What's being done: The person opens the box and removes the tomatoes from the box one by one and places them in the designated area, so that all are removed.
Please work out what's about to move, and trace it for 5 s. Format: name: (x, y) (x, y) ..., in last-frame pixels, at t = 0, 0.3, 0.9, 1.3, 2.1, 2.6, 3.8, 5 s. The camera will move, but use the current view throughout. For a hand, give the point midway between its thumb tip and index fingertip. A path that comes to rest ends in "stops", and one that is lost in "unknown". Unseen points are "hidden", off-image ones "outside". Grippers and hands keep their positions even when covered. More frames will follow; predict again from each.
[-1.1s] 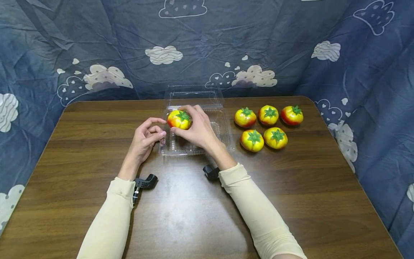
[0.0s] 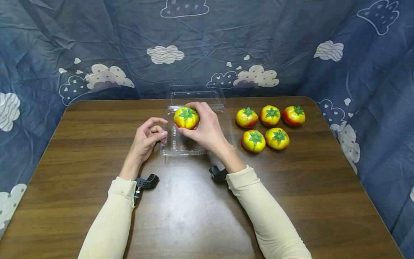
yellow-red tomato with green leaves: (186, 119) (195, 117) (238, 115) (262, 115) (314, 122) (306, 131) (302, 138) (301, 139)
right hand: (189, 119) (197, 117) (239, 113) (263, 113) (313, 118) (306, 127) (304, 128) (304, 113)

